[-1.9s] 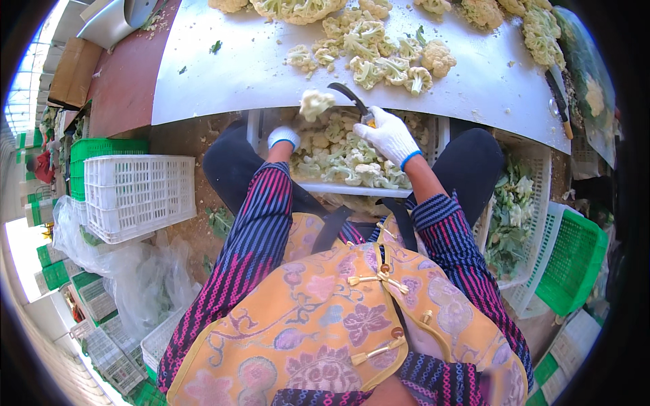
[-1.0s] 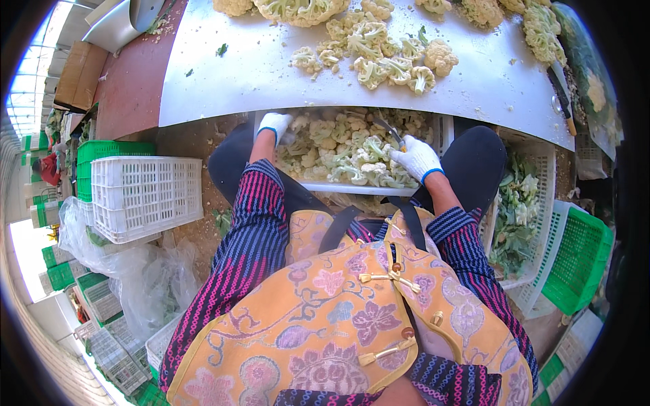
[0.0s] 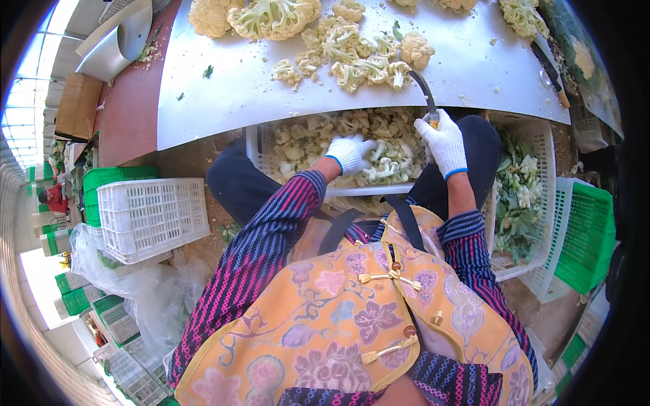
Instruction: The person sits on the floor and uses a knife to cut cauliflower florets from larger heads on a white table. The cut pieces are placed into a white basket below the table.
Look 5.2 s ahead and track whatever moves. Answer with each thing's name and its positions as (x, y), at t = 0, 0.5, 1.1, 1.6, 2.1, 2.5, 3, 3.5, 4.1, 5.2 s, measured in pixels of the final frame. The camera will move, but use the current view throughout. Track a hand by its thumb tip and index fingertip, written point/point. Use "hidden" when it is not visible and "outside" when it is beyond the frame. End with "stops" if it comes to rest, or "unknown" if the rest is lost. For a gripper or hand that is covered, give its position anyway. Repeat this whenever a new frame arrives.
curved knife: (429, 98) (432, 97) (417, 100) (396, 107) (401, 105) (367, 96) (362, 101) (418, 87) (370, 92) (373, 101)
fan-shaped cauliflower floret: (347, 76) (347, 76) (347, 76) (347, 76) (353, 78) (347, 89) (349, 95) hidden hidden hidden
pale green-stalked cauliflower floret: (374, 69) (374, 69) (374, 69) (374, 69) (374, 69) (374, 69) (374, 69) (374, 68) (351, 83) (358, 101)
left hand: (368, 164)/(373, 149) (391, 183)/(404, 161) (292, 145)/(301, 126) (314, 64)/(308, 52) (357, 91)/(345, 73) (338, 92)/(332, 83) (338, 98)/(336, 94) (378, 89)/(354, 88) (353, 96)/(335, 85) (351, 117)/(338, 112)
right hand: (417, 121)/(425, 124) (418, 119)/(424, 121) (407, 122)/(414, 124) (391, 130)/(400, 126) (391, 126)/(400, 125) (362, 117)/(377, 114) (358, 123)/(372, 122) (402, 107)/(410, 114) (364, 113)/(378, 110) (367, 123)/(381, 115)

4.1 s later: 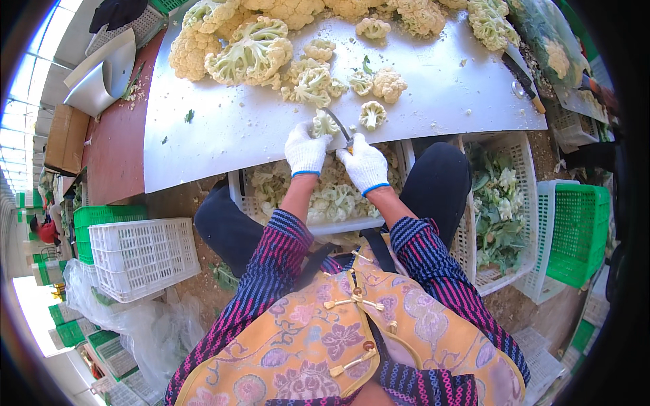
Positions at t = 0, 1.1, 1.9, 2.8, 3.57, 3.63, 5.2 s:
curved knife: (343, 131) (348, 139) (377, 126) (376, 139) (369, 134) (370, 132) (369, 114)
small white-stemmed cauliflower floret: (373, 115) (373, 115) (358, 126) (340, 183) hidden hidden hidden
small greenish cauliflower floret: (361, 83) (361, 83) (361, 83) (361, 83) (348, 119) (348, 120) (349, 147)
pale green-stalked cauliflower floret: (325, 124) (333, 142) hidden hidden hidden hidden hidden
left hand: (328, 135)/(311, 125) (327, 157)/(315, 152) (356, 124)/(348, 115) (345, 162)/(344, 151) (341, 122)/(335, 114) (343, 124)/(336, 118) (329, 118)/(316, 109)
right hand: (339, 152)/(353, 147) (343, 161)/(356, 151) (368, 147)/(381, 143) (367, 161)/(378, 155) (361, 154)/(376, 150) (361, 153)/(376, 149) (359, 135)/(368, 136)

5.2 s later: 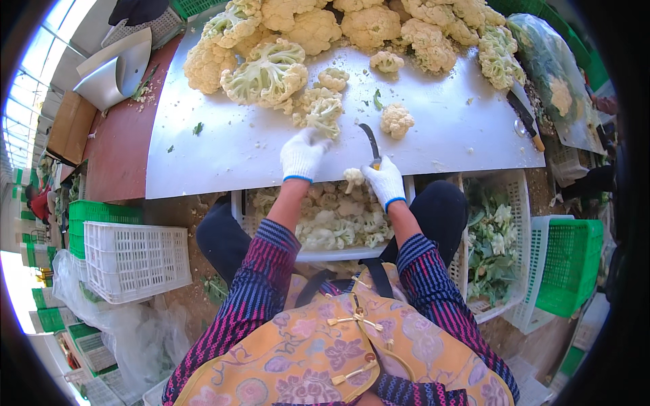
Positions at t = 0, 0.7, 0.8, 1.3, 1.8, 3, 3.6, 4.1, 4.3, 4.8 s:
curved knife: (374, 147) (345, 151) (333, 148) (337, 147) (326, 159) (338, 153) (368, 161) (348, 144) (346, 153) (351, 155)
large branching cauliflower floret: (323, 114) (321, 142) (321, 142) (311, 148) (309, 148) (313, 187) hidden hidden hidden hidden
knobbly cream cauliflower floret: (314, 97) (314, 97) (314, 97) (314, 97) (314, 97) (314, 97) (328, 100) (329, 144) (332, 153) (342, 149)
left hand: (335, 150)/(323, 138) (316, 150)/(302, 134) (316, 151)/(301, 136) (312, 153)/(301, 139) (313, 153)/(300, 141) (309, 181)/(308, 175) (322, 106)/(320, 95) (320, 147)/(318, 140) (322, 162)/(323, 145) (338, 153)/(330, 145)
right hand: (362, 167)/(371, 168) (341, 173)/(356, 164) (334, 169)/(346, 161) (328, 167)/(337, 169) (327, 173)/(338, 166) (331, 175)/(344, 172) (364, 183)/(374, 178) (341, 163)/(355, 159) (341, 171)/(356, 167) (351, 175)/(364, 169)

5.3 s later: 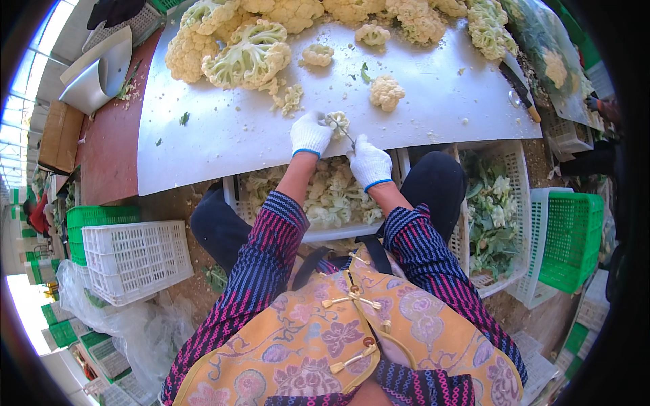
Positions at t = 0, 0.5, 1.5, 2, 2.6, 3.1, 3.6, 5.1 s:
curved knife: (346, 135) (359, 130) (330, 49) (343, 132) (339, 138) (350, 120) (364, 123) (373, 123)
oval cauliflower floret: (317, 55) (317, 55) (315, 65) (328, 119) (328, 121) (327, 113) (320, 115) (347, 170)
knobbly cream cauliflower floret: (336, 124) (341, 145) hidden hidden hidden hidden hidden hidden
left hand: (326, 124)/(323, 118) (326, 157)/(328, 140) (316, 66)/(307, 64) (318, 120)/(310, 119) (319, 120)/(310, 122) (315, 111)/(307, 110) (311, 109)/(304, 109) (333, 157)/(338, 140)
right hand: (350, 153)/(359, 146) (348, 155)/(360, 153) (323, 64)/(332, 59) (338, 153)/(351, 150) (336, 153)/(347, 152) (345, 141)/(357, 139) (347, 143)/(358, 146) (363, 142)/(374, 142)

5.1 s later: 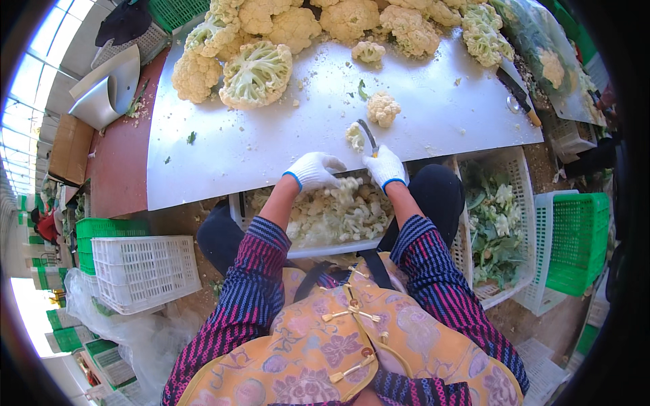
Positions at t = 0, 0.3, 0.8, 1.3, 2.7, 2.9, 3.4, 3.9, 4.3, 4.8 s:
curved knife: (371, 139) (380, 137) (371, 124) (334, 129) (320, 163) (322, 160) (333, 143) (321, 166) (333, 146) (316, 168)
round cream cauliflower chunk: (383, 110) (383, 110) (354, 124) (300, 159) (306, 158) (306, 157) (303, 157) (304, 158) (297, 161) (296, 161)
left hand: (333, 174)/(337, 157) (320, 106)/(309, 98) (351, 134)/(336, 119) (290, 158)/(277, 147) (302, 158)/(288, 152) (300, 155)/(289, 150) (297, 158)/(289, 152) (300, 161)/(288, 159) (296, 162)/(288, 156) (294, 161)/(288, 157)
right hand: (362, 159)/(373, 157) (372, 159)/(379, 158) (361, 140)/(363, 138) (324, 154)/(326, 143) (326, 183)/(336, 175) (319, 181)/(328, 174) (321, 164)/(332, 164) (321, 185)/(333, 178) (324, 169)/(331, 170) (322, 189)/(331, 179)

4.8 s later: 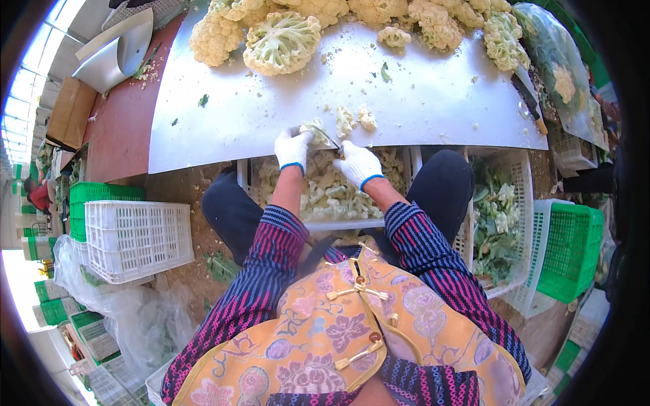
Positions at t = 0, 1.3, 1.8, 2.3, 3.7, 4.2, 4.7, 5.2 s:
curved knife: (332, 142) (406, 127) (408, 44) (392, 50) (348, 113) (341, 126) (361, 69) (348, 129)
small domed cauliflower floret: (393, 38) (393, 38) (394, 37) (381, 70) (329, 111) (319, 118) (370, 143) hidden
left hand: (310, 133)/(303, 129) (349, 175)/(350, 167) (370, 118)/(375, 114) (427, 91)/(423, 75) (324, 112)/(313, 114) (321, 120)/(312, 119) (361, 120)/(352, 115) (289, 66)/(268, 58)
right hand: (337, 163)/(345, 155) (408, 154)/(410, 147) (408, 56)/(410, 48) (382, 63)/(380, 62) (342, 134)/(354, 134) (334, 147)/(338, 149) (356, 88)/(366, 79) (345, 151)/(351, 143)

